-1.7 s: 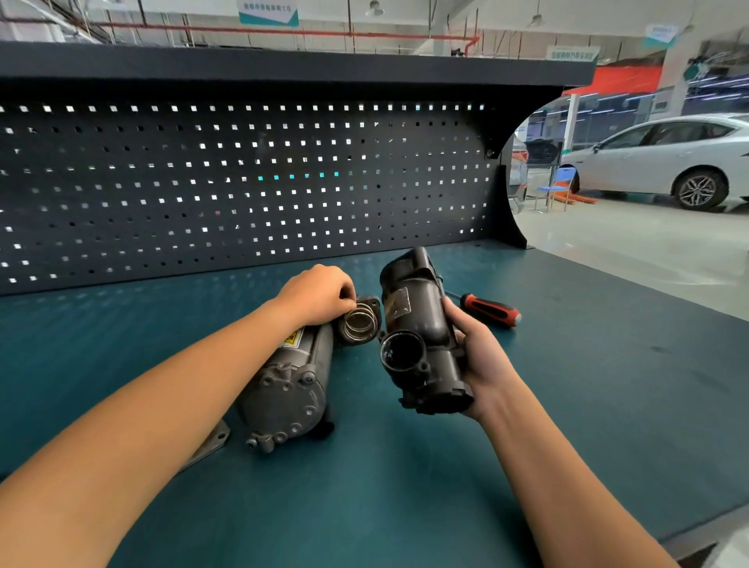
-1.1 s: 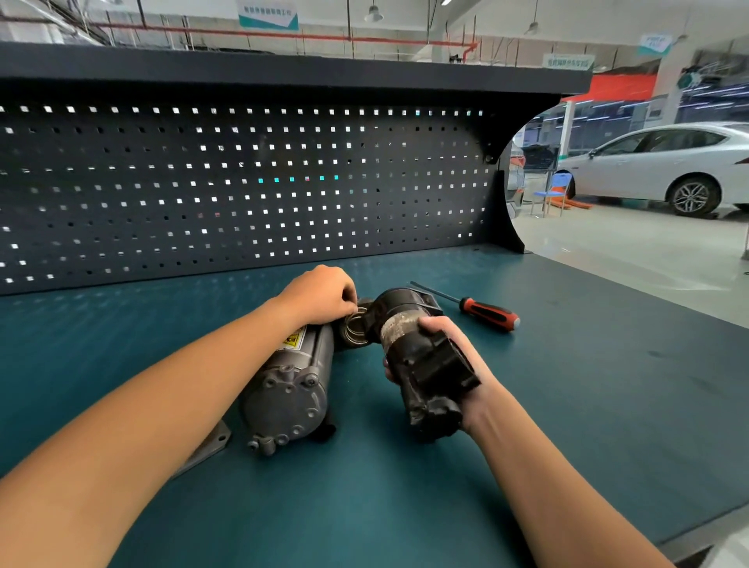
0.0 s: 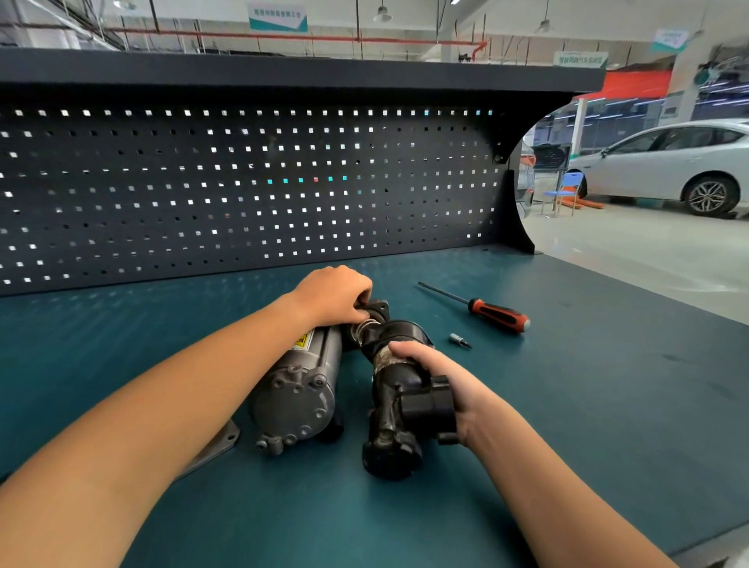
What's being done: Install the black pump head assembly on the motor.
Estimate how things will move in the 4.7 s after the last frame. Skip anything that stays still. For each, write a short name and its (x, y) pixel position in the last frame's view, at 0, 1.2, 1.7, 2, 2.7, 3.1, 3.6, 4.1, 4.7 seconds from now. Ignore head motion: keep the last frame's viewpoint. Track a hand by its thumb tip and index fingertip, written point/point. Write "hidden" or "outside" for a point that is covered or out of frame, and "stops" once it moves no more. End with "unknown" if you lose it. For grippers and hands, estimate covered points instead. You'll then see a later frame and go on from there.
black pump head assembly: (401, 392) (417, 345) (423, 361) (415, 374) (386, 386) (388, 385) (398, 379) (392, 377) (390, 379)
left hand: (369, 307)/(364, 296) (368, 321)/(371, 313) (364, 314)/(368, 310) (359, 312)/(357, 303) (356, 306)/(359, 310) (354, 310)/(357, 311) (357, 316)/(359, 307) stops
right hand: (386, 353)/(375, 376) (432, 310)/(397, 321) (423, 317)/(416, 342) (399, 335)/(395, 358) (373, 346)/(368, 364) (371, 346)/(369, 363) (382, 338)/(385, 357) (375, 338)/(375, 345) (366, 318)/(376, 341)

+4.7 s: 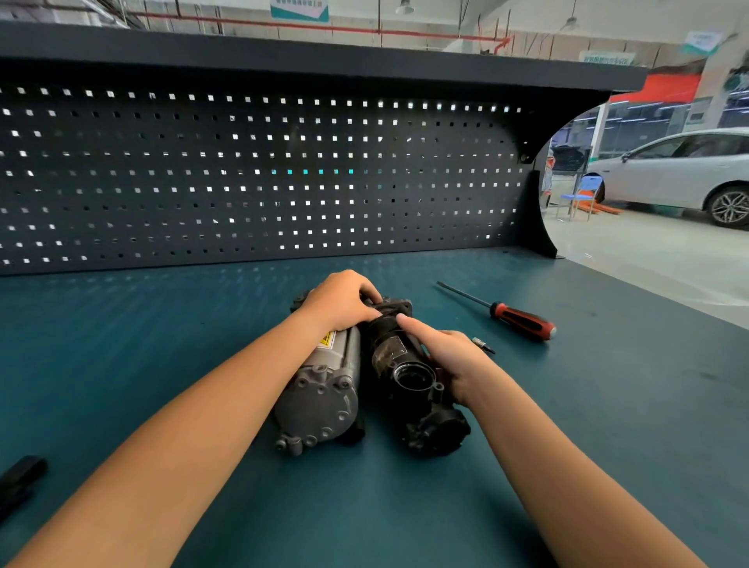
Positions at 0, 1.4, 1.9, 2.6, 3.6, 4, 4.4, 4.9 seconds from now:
black pump head assembly: (411, 382) (396, 379) (397, 374) (397, 371) (393, 360) (394, 361) (395, 359) (386, 352)
left hand: (376, 310)/(383, 303) (396, 310)/(397, 310) (410, 307)/(393, 312) (410, 304)/(393, 304) (405, 310)/(392, 310) (406, 289)/(396, 308) (352, 342)/(342, 302) (332, 415)/(318, 315)
right hand: (389, 318)/(397, 342) (392, 314)/(401, 339) (413, 317)/(403, 340) (385, 392)/(389, 336) (385, 375)/(385, 340) (385, 380)/(385, 335) (382, 370)/(380, 330) (381, 362)/(374, 327)

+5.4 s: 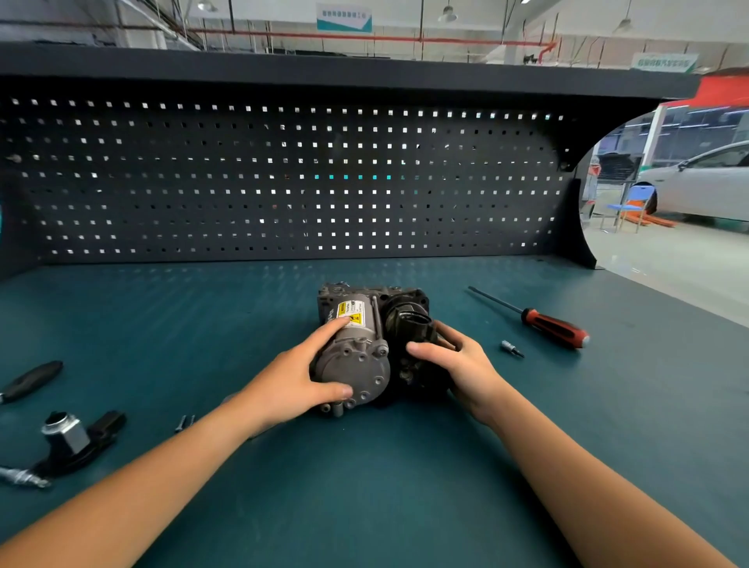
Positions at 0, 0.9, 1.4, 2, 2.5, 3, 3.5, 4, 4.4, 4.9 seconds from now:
black pump head assembly: (413, 344) (395, 345) (393, 346) (400, 344) (408, 357) (414, 358) (405, 352) (400, 344) stops
silver motor with yellow label: (353, 342) (342, 327) (344, 326) (360, 318) (367, 320) (365, 319) (364, 316) (368, 310) stops
left hand: (352, 389)/(354, 313) (393, 339)/(362, 313) (401, 353)/(373, 295) (396, 361)/(380, 299) (375, 371)/(363, 306) (414, 370)/(392, 312) (382, 344)/(384, 322) (375, 325)/(381, 311) (370, 324)/(374, 313) (378, 325)/(376, 318)
right hand: (401, 354)/(405, 322) (372, 349)/(388, 321) (457, 299)/(443, 304) (449, 293)/(425, 296) (430, 329)/(445, 313) (428, 336)/(442, 315) (465, 339)/(442, 309) (464, 332)/(447, 303) (455, 330)/(449, 300) (416, 338)/(441, 307)

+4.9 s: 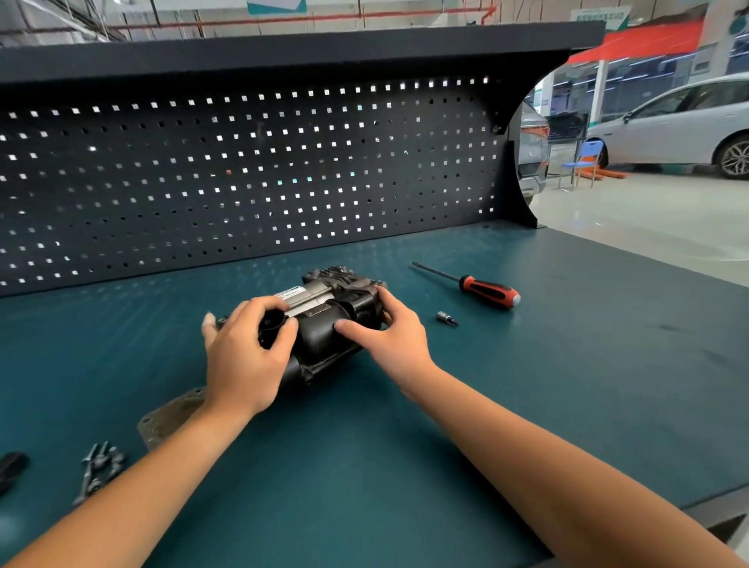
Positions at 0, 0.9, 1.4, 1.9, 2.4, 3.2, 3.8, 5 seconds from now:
black pump head assembly: (316, 331) (320, 333) (323, 330) (319, 331) (338, 327) (323, 334) (332, 338) (329, 339)
silver bolt: hidden hidden hidden hidden hidden (77, 448) (341, 311) (352, 308)
left hand: (290, 317)/(289, 310) (293, 315)/(293, 307) (296, 307)/(295, 300) (282, 303)/(280, 283) outside (63, 465)/(72, 457) (324, 312)/(330, 311) (359, 298)/(350, 286)
right hand: (336, 324)/(366, 288) (343, 315)/(381, 296) (347, 314)/(363, 296) (358, 313)/(359, 310) (361, 308)/(382, 295) (353, 317)/(373, 309) stops

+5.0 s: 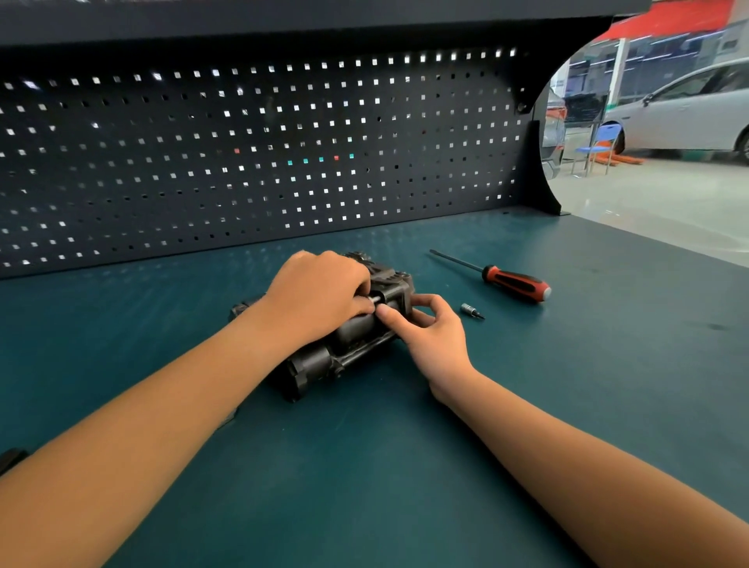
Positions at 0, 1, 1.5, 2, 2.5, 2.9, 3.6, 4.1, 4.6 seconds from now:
black pump head assembly: (349, 333) (343, 334) (348, 347) (348, 344) (342, 341) (337, 342) (340, 338) (342, 332) (345, 329)
left hand: (382, 290)/(372, 276) (371, 294)/(371, 280) (373, 301)/(365, 300) (363, 314)/(352, 296) (347, 353)/(324, 300) (303, 347)/(271, 303) (315, 326)/(286, 312) (315, 311)/(287, 301) (324, 315)/(287, 307)
right hand: (373, 307)/(398, 301) (376, 310)/(409, 270) (370, 318)/(403, 277) (369, 318)/(401, 282) (371, 323)/(389, 296) (369, 319)/(389, 292) (369, 328)/(381, 294) (372, 318)/(387, 289) (371, 310)/(387, 285)

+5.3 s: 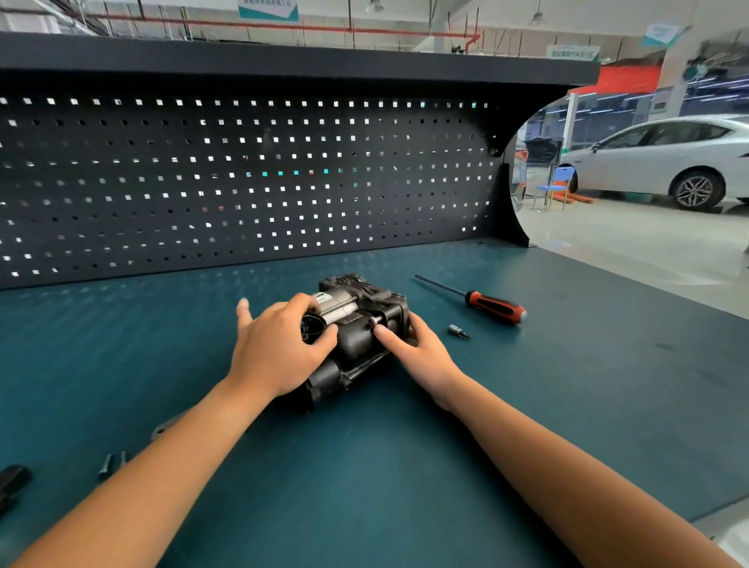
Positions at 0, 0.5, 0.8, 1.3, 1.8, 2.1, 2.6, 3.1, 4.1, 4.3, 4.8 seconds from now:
left hand: (330, 317)/(315, 306) (330, 325)/(319, 315) (333, 330)/(314, 323) (337, 326)/(323, 326) (340, 318)/(329, 321) (341, 324)/(329, 325) (344, 329)/(335, 336) (349, 332)/(337, 336) (339, 310)/(335, 319) (339, 310)/(335, 319) (333, 307)/(331, 316)
right hand: (373, 325)/(377, 310) (370, 349)/(376, 316) (398, 362)/(377, 314) (383, 355)/(385, 303) (378, 325)/(380, 305) (377, 322)/(387, 309) (388, 301)/(388, 317) (387, 306)/(382, 316) (386, 309)/(382, 310) (383, 323)/(384, 305) (384, 322)/(388, 308)

